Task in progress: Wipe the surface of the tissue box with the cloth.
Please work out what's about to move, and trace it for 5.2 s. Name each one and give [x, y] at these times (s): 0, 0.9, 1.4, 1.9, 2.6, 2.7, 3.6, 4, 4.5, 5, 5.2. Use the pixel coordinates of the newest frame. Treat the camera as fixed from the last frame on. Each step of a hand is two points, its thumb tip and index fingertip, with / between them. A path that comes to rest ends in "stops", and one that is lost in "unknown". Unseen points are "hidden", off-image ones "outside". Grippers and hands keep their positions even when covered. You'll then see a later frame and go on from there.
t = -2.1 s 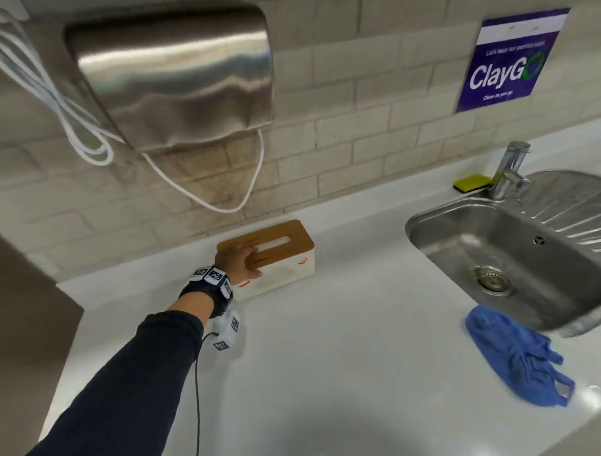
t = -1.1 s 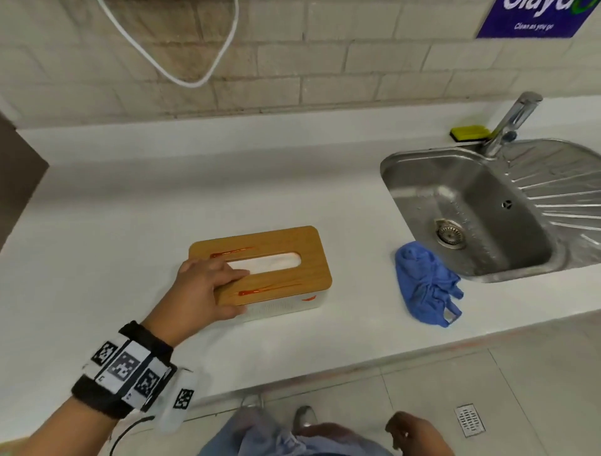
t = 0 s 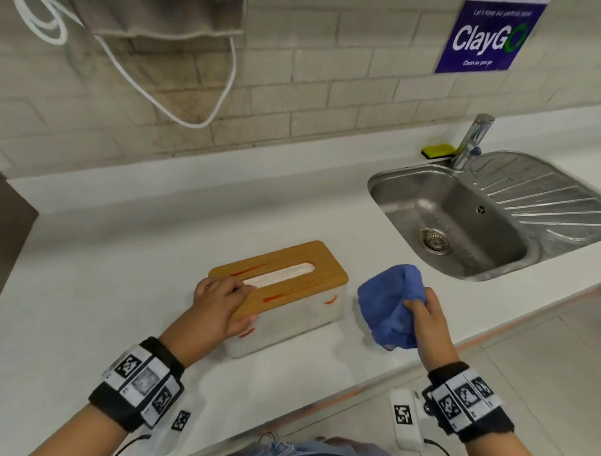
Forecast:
white tissue box with wooden lid: [281, 295] [265, 272] [273, 267] [278, 266] [259, 273] [260, 271] [271, 277] stops
blue cloth: [391, 306] [317, 256] [358, 249] [248, 285] [315, 255] [294, 260] [350, 247] [278, 284] [316, 270] [319, 258] [283, 278]
left hand: [258, 317]/[258, 292] [245, 259]/[256, 256] [242, 259]/[257, 254] [239, 255]/[250, 254] [244, 254]/[253, 253] [241, 248]/[251, 249] [235, 259]/[247, 272] [238, 263]/[250, 262] [245, 275]/[252, 271] [276, 335]/[249, 262] [273, 348]/[232, 256]
right hand: [404, 297]/[403, 298] [314, 244]/[311, 225] [353, 240]/[363, 227] [233, 285]/[228, 270] [312, 254]/[312, 234] [297, 269]/[284, 245] [349, 237]/[345, 224] [266, 298]/[253, 280] [318, 283]/[300, 273] [318, 267]/[312, 249] [288, 283]/[278, 273]

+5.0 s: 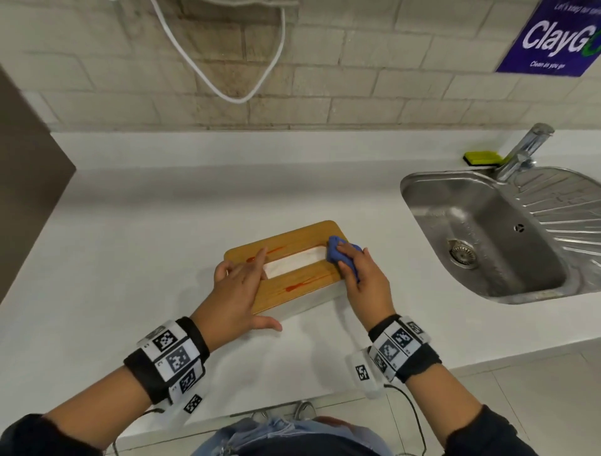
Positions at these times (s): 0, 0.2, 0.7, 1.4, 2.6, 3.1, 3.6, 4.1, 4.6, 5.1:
white tissue box with wooden lid: [289, 269] [292, 269] [288, 270] [284, 278] [284, 278] [276, 268] [269, 269] [295, 246] [258, 246] [237, 234]
blue cloth: [343, 254] [304, 268] [358, 295] [315, 235] [347, 245] [378, 259] [351, 282] [376, 230] [311, 225] [254, 215]
left hand: [289, 325]/[272, 247] [284, 337]/[256, 239] [279, 332]/[257, 240] [250, 324]/[202, 229] [248, 326]/[202, 231] [298, 310]/[293, 251] [322, 306]/[305, 267] [272, 270]/[273, 232] [227, 228]/[241, 223] [212, 204]/[233, 207]
right hand: [340, 263]/[337, 244] [308, 275]/[300, 263] [355, 247]/[349, 251] [325, 237]/[308, 226] [363, 243]/[343, 252] [389, 264]/[375, 261] [344, 291]/[337, 273] [382, 244]/[392, 233] [313, 218]/[315, 195] [250, 216]/[241, 196]

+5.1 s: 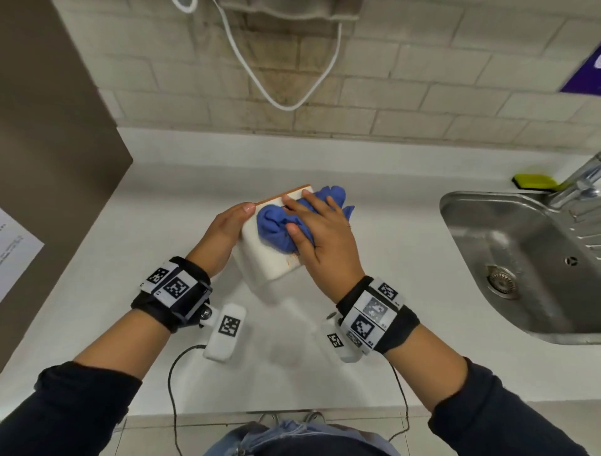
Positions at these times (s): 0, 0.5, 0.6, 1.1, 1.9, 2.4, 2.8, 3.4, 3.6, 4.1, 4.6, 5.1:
white tissue box with wooden lid: [276, 237] [275, 231] [280, 231] [293, 278] [266, 263] [266, 267] [261, 262] [264, 270] [262, 271] [270, 262] [270, 269] [269, 264]
blue cloth: [296, 220] [317, 236] [342, 240] [375, 257] [325, 279] [384, 244] [344, 250] [325, 244] [318, 242] [252, 254] [299, 263] [248, 262]
left hand: [256, 205]/[274, 211] [249, 202]/[270, 201] [249, 205]/[271, 205] [272, 321]/[291, 280] [245, 264]/[264, 239] [216, 304]/[251, 283] [248, 318]/[220, 247] [222, 257]/[232, 251] [223, 260]/[232, 252] [217, 251]/[231, 250] [219, 261]/[229, 257] [199, 235]/[234, 249]
right hand: [292, 221]/[284, 201] [317, 258]/[306, 241] [347, 246]/[333, 231] [374, 245]/[385, 242] [328, 278]/[313, 275] [396, 226]/[386, 232] [352, 249]/[358, 226] [315, 264]/[313, 240] [315, 261]/[321, 223] [246, 278]/[235, 250] [308, 284]/[285, 277] [240, 290]/[227, 261]

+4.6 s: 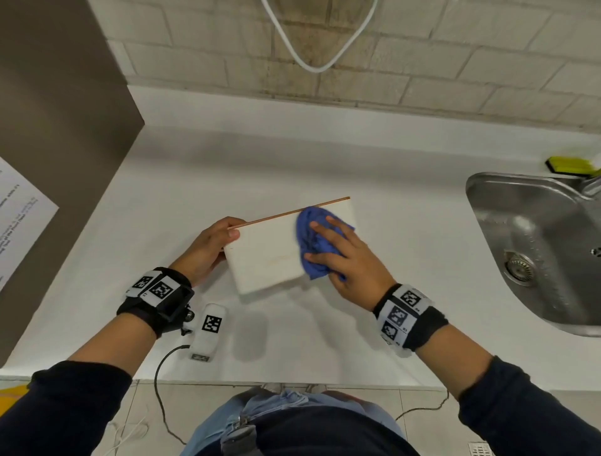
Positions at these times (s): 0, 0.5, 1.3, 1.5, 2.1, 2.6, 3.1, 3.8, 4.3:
white tissue box with wooden lid: [291, 245] [291, 239] [300, 240] [302, 243] [300, 254] [273, 239] [258, 223] [270, 209] [268, 199]
blue cloth: [321, 241] [270, 236] [261, 269] [286, 263] [388, 242] [391, 254] [375, 257] [324, 196] [277, 209]
left hand: [239, 235]/[249, 231] [220, 206]/[254, 222] [247, 227]/[258, 228] [253, 238]/[263, 229] [256, 261]/[262, 237] [229, 252]/[249, 212] [308, 262]/[285, 242] [256, 173]/[259, 186] [251, 160]/[271, 178]
right hand: [330, 262]/[307, 254] [262, 265]/[248, 235] [264, 293]/[246, 279] [291, 285]/[276, 275] [390, 224]/[397, 205] [404, 241]/[397, 238] [396, 237]/[375, 234] [305, 198]/[308, 172] [263, 239]/[247, 226]

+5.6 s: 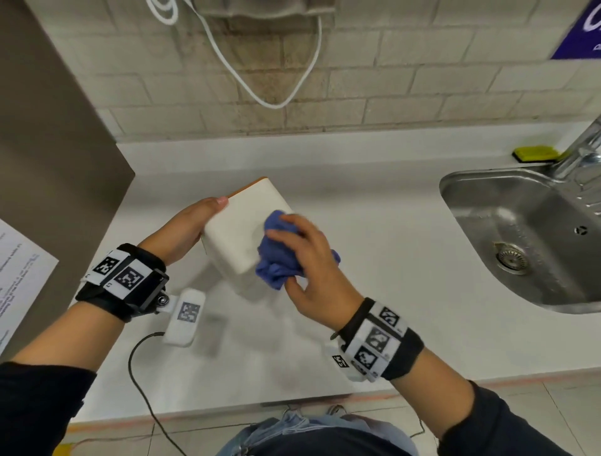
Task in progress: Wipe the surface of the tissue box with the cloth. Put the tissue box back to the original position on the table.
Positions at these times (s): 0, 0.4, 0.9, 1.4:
white tissue box with wooden lid: [248, 229] [252, 238] [261, 284] [252, 268]
blue cloth: [284, 252] [295, 250] [341, 254] [340, 272]
left hand: [229, 200]/[244, 205] [231, 209]/[245, 219] [234, 343]/[256, 308] [250, 317]/[217, 253]
right hand: [290, 273]/[267, 239] [317, 246]/[280, 248] [338, 231]/[350, 216] [336, 256]/[340, 240]

